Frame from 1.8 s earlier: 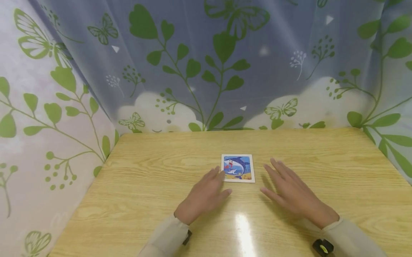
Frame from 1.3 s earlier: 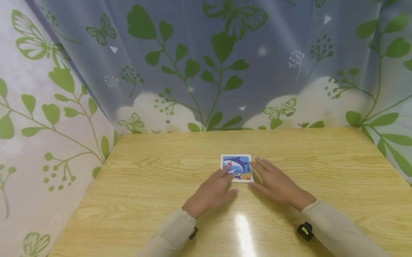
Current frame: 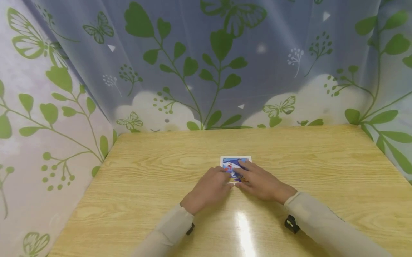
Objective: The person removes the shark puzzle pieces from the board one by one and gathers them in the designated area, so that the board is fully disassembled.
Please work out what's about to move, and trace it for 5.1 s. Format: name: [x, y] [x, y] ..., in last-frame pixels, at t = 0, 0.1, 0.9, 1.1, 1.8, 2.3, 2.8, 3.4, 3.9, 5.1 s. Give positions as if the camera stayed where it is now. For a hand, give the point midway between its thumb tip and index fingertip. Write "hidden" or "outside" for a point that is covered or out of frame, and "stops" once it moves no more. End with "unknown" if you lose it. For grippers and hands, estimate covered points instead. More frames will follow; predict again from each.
blue and white shark nose puzzle piece: [227, 162] [227, 162] [227, 162] [227, 162] [227, 162] [227, 162] [228, 162] [229, 161] [221, 160] [198, 163]
left hand: [230, 179] [228, 175] [224, 163] [224, 161] [225, 161] [225, 161] [225, 160] [225, 157] [217, 156] [196, 158]

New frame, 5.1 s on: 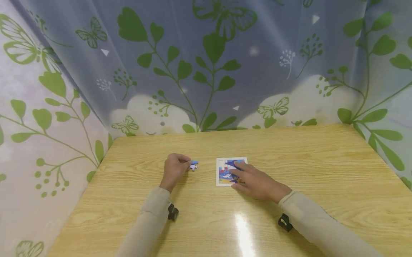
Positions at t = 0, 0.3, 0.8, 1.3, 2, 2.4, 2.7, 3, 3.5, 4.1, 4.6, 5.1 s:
red and blue shark mouth puzzle piece: [223, 171] [223, 171] [223, 171] [223, 171] [223, 171] [223, 171] [223, 171] [223, 171] [224, 172] [224, 170] [220, 168] [210, 169]
left hand: [192, 160] [192, 161] [197, 160] [213, 164] [221, 170] [221, 170] [221, 170] [221, 170] [221, 170] [221, 168] [217, 163] [206, 163]

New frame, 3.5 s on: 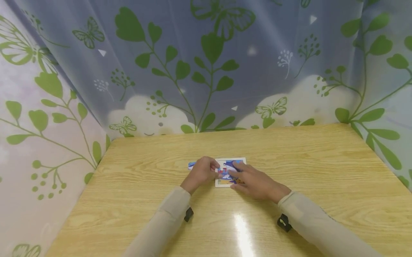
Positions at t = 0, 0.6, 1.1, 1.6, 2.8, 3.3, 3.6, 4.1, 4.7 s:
red and blue shark mouth puzzle piece: [223, 172] [223, 171] [219, 169] [209, 169] [191, 173] stops
left hand: [220, 170] [220, 168] [216, 164] [205, 163] [187, 167] [187, 170] [189, 170] [190, 170] [198, 168]

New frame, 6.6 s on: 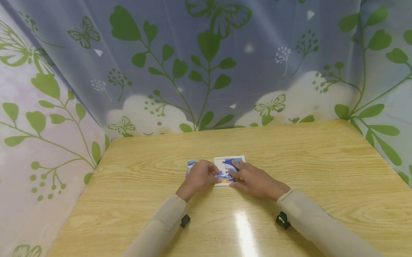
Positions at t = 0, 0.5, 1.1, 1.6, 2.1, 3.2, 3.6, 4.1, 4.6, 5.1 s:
blue and yellow corner puzzle piece: [221, 178] [222, 177] [213, 176] [201, 178] [192, 179] [188, 182] stops
left hand: [219, 175] [218, 172] [210, 171] [199, 173] [191, 175] [187, 179] [188, 180] [193, 176] [208, 167] [223, 163]

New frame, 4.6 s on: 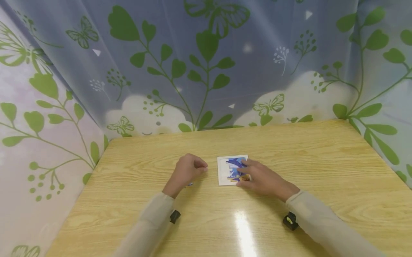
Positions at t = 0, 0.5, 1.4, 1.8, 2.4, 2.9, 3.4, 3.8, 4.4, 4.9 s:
dark blue shark back puzzle piece: [233, 161] [233, 161] [233, 161] [233, 161] [222, 161] [209, 161] [203, 163] stops
left hand: [207, 167] [222, 163] [226, 161] [226, 160] [215, 160] [203, 159] [197, 162] [198, 163] [199, 162] [212, 162]

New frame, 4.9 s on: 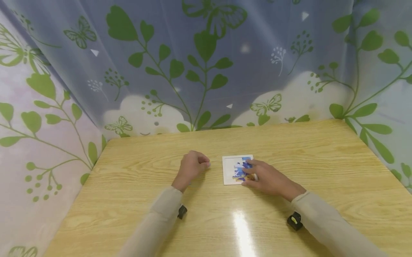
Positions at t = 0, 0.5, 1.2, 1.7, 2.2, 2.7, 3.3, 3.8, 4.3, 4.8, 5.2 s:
light blue and white shark belly puzzle piece: [238, 170] [238, 170] [238, 170] [239, 169] [239, 168] [239, 168] [238, 167] [229, 165] [214, 166] [204, 173] [200, 174]
left hand: [210, 162] [227, 163] [234, 165] [234, 164] [234, 165] [234, 165] [234, 163] [224, 160] [210, 163] [201, 168] [198, 170]

